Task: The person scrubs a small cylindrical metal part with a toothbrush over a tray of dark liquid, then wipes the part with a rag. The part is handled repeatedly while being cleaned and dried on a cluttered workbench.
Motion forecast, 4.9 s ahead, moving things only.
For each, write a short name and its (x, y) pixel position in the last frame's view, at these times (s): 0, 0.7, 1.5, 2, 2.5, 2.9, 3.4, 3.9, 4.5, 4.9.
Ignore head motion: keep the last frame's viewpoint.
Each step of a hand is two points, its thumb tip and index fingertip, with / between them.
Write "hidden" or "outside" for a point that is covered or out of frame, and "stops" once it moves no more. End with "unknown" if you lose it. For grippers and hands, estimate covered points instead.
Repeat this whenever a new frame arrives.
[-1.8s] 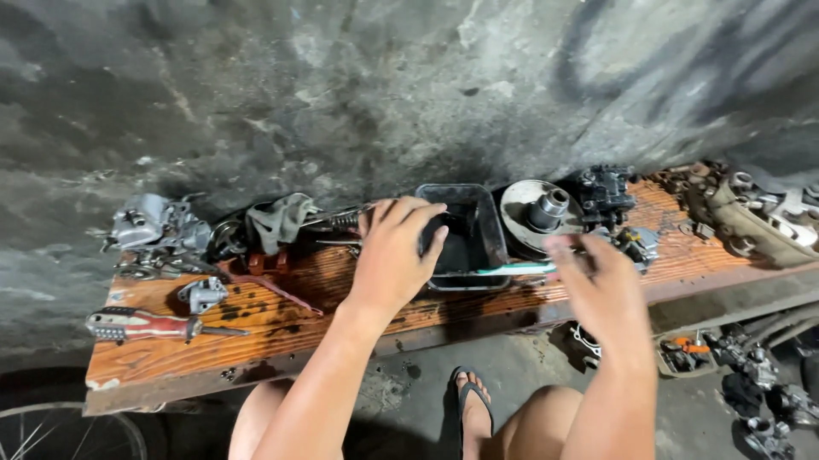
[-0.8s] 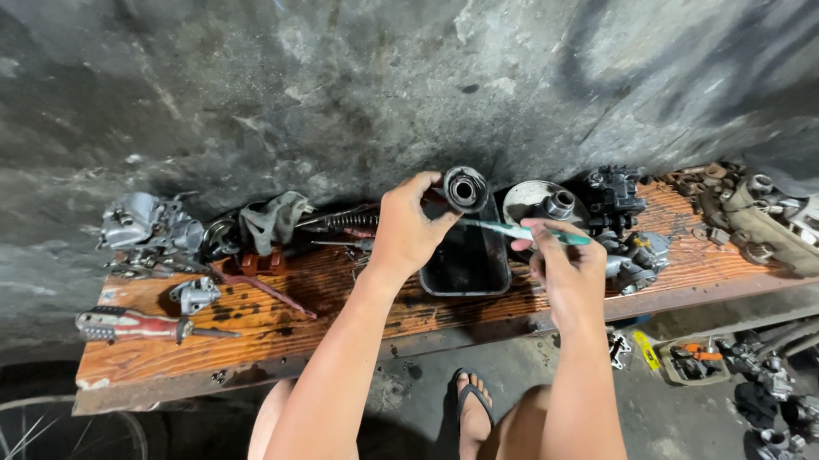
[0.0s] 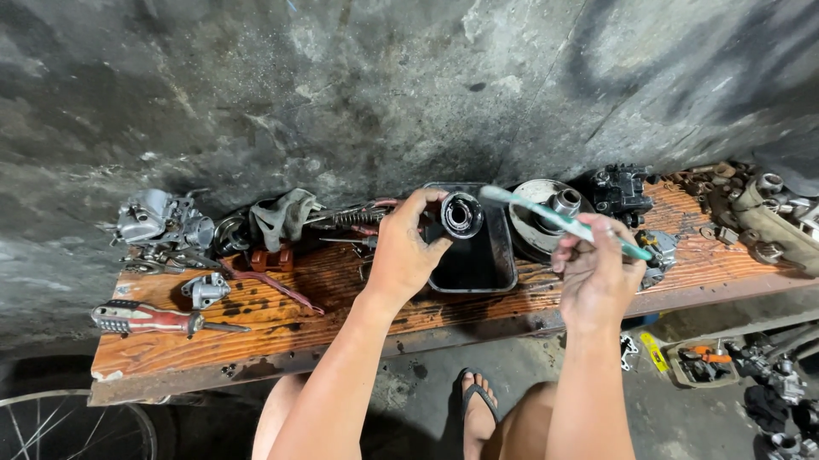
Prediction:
green and white toothbrush: (566, 222) (558, 235) (559, 230) (547, 231) (509, 237) (564, 224) (520, 243) (531, 238) (578, 245) (556, 243)
cylindrical metal carburetor slide with diaphragm and needle: (461, 215) (457, 212) (463, 211) (431, 205) (442, 194) (439, 188) (452, 196) (449, 192) (459, 186) (462, 191)
left hand: (450, 237)/(448, 196) (455, 230)/(453, 189) (462, 231)/(455, 181) (450, 216)/(431, 179) (448, 203)/(431, 197) (437, 196)/(439, 199) (456, 201)/(456, 197) (447, 196)/(452, 197) (453, 200)/(446, 189) (458, 214)/(449, 198)
right hand: (597, 219)/(579, 214) (584, 230)/(571, 226) (588, 226)/(571, 224) (563, 223)/(550, 223) (513, 229)/(510, 232) (574, 223)/(569, 223) (534, 247)/(532, 251) (545, 247)/(544, 251) (603, 247)/(596, 255) (575, 240)/(568, 252)

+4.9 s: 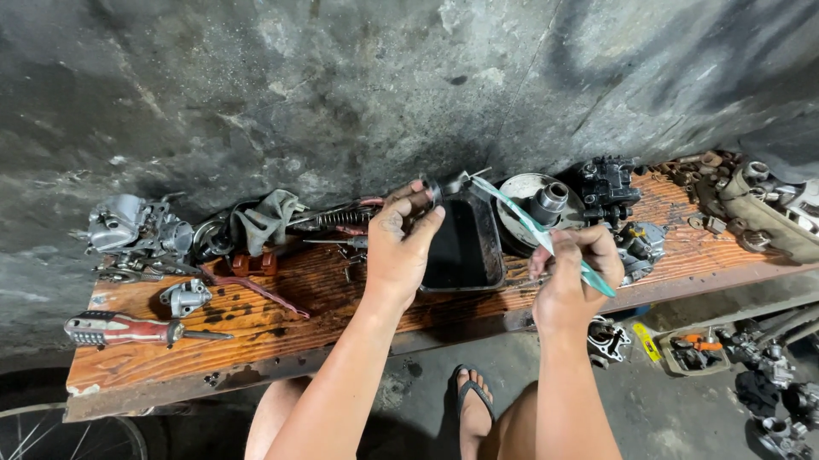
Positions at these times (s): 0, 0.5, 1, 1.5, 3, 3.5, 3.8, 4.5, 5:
green and white toothbrush: (541, 236) (530, 235) (541, 238) (480, 236) (516, 239) (520, 239) (560, 231) (536, 230) (492, 257)
cylindrical metal carburetor slide with diaphragm and needle: (447, 187) (434, 190) (424, 182) (433, 187) (442, 192) (451, 191) (447, 185) (450, 196) (445, 195)
left hand: (443, 211)/(434, 195) (435, 199)/(427, 197) (418, 197)/(408, 190) (435, 198)/(426, 197) (438, 196)/(438, 204) (457, 214)/(444, 206) (449, 209)/(438, 202) (449, 214)/(443, 212) (449, 218)/(435, 212)
right hand: (561, 233)/(554, 245) (545, 231)/(537, 239) (564, 234)/(555, 237) (477, 233)/(478, 232) (536, 243)/(531, 249) (535, 244)/(536, 250) (583, 234)/(578, 238) (556, 230)/(547, 233) (494, 246)/(494, 250)

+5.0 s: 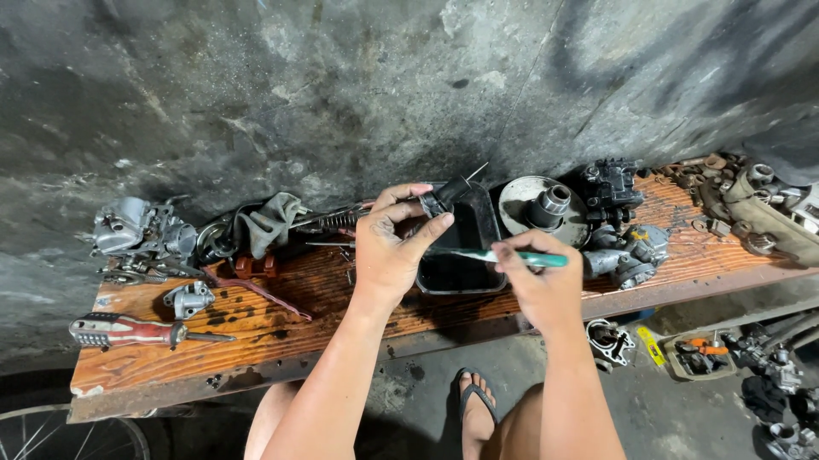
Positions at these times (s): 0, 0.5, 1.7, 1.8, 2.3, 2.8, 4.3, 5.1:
green and white toothbrush: (494, 257) (530, 230) (535, 225) (550, 219) (532, 232) (512, 241) (521, 242) (533, 232)
left hand: (451, 218)/(437, 212) (450, 220)/(436, 218) (445, 212)/(433, 203) (443, 213)/(432, 205) (447, 221)/(436, 208) (435, 207)/(432, 205) (426, 198)/(428, 200) (439, 209)/(438, 214)
right hand: (495, 246)/(496, 250) (549, 232)/(542, 232) (556, 230)/(549, 231) (565, 227)/(560, 226) (553, 233)/(544, 234) (525, 231)/(515, 233) (541, 245)/(539, 248) (555, 233)/(548, 240)

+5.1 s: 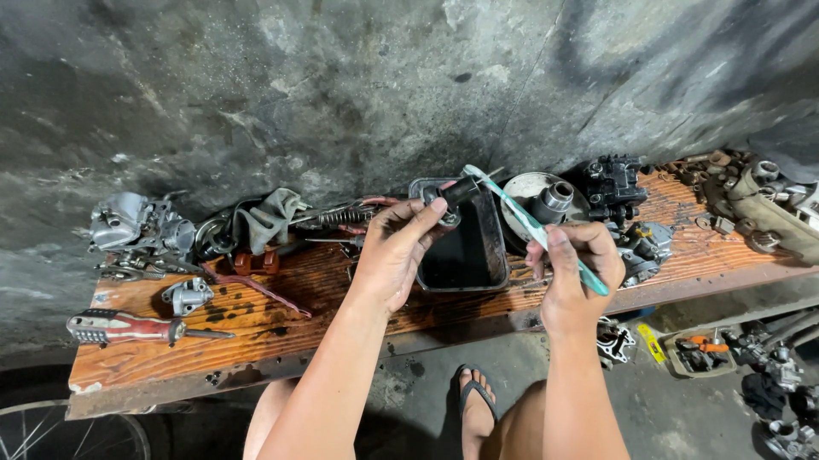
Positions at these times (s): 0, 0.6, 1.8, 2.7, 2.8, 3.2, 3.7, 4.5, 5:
green and white toothbrush: (536, 230) (499, 257) (498, 227) (555, 217) (560, 211) (535, 205) stops
cylindrical metal carburetor slide with diaphragm and needle: (454, 195) (456, 197) (475, 219) (457, 214) (457, 214) (457, 218) (454, 223) (447, 220) (447, 219)
left hand: (442, 207)/(440, 211) (444, 208)/(445, 206) (470, 228)/(459, 224) (449, 219)/(450, 213) (447, 219)/(448, 213) (445, 221)/(450, 214) (444, 222)/(448, 207) (459, 220)/(444, 183) (460, 225)/(437, 180)
right hand: (558, 232)/(551, 238) (487, 246)/(490, 249) (500, 231)/(499, 212) (572, 213)/(561, 208) (584, 209)/(572, 204) (563, 205)/(550, 197) (562, 210)/(549, 204) (570, 210)/(556, 202) (563, 213)/(549, 205)

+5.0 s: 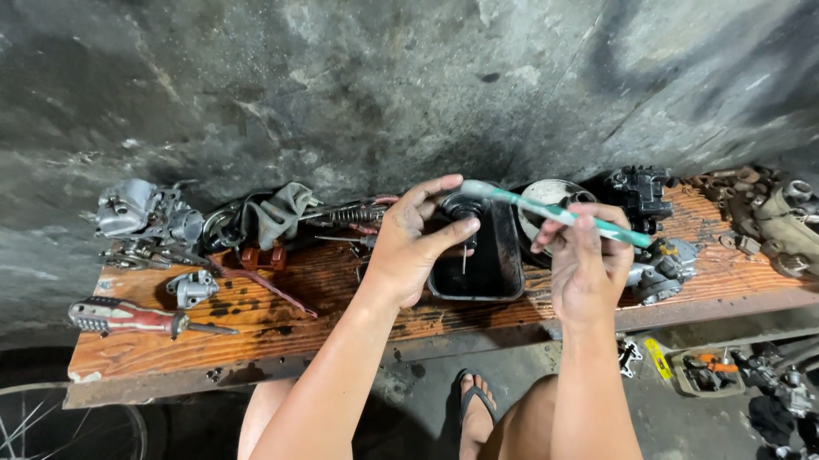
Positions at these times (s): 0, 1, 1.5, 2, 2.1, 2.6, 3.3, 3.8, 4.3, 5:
green and white toothbrush: (555, 213) (554, 223) (559, 225) (557, 227) (570, 224) (563, 223) (542, 226) (546, 226) (561, 232) (534, 239)
cylindrical metal carburetor slide with diaphragm and needle: (465, 217) (459, 205) (464, 207) (464, 206) (458, 199) (465, 208) stops
left hand: (478, 224)/(456, 177) (468, 213)/(459, 182) (459, 213)/(464, 190) (457, 209)/(460, 176) (451, 205)/(449, 172) (460, 209)/(456, 181) (478, 225)/(452, 185) (473, 225)/(442, 184) (479, 230)/(456, 189) (471, 211)/(476, 203)
right hand: (585, 217)/(570, 209) (585, 223)/(572, 219) (594, 230)/(580, 223) (591, 226)/(576, 223) (604, 225)/(590, 220) (594, 224)/(582, 218) (566, 230)/(559, 224) (574, 227)/(566, 223) (592, 230)/(582, 225) (538, 233)/(527, 230)

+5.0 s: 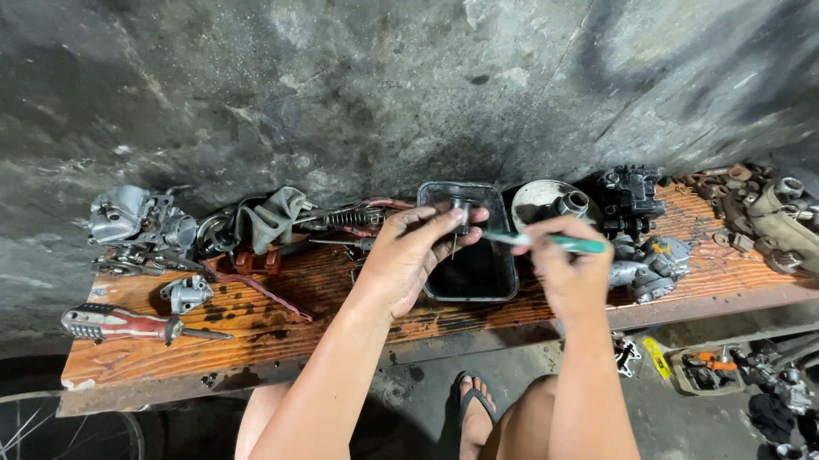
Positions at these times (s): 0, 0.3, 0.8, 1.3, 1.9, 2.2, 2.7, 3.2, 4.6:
green and white toothbrush: (531, 240) (573, 234) (581, 233) (567, 231) (539, 234) (583, 221) (570, 227) (514, 228) (546, 222)
cylindrical metal carburetor slide with diaphragm and needle: (459, 215) (458, 214) (456, 213) (455, 211) (449, 224) (461, 209) (458, 212) (451, 183) (452, 190)
left hand: (467, 213)/(473, 204) (460, 210)/(467, 210) (465, 215)/(464, 209) (471, 215)/(459, 205) (485, 226)/(457, 204) (482, 222)/(461, 199) (484, 228)/(462, 201) (462, 207)/(439, 199) (448, 204)/(454, 197)
right hand: (534, 234)/(523, 232) (603, 231)/(591, 228) (611, 234)/(600, 229) (597, 235)/(588, 228) (566, 235)/(556, 233) (615, 220)/(599, 219) (594, 217)/(582, 222) (507, 224)/(509, 216) (572, 228)/(561, 219)

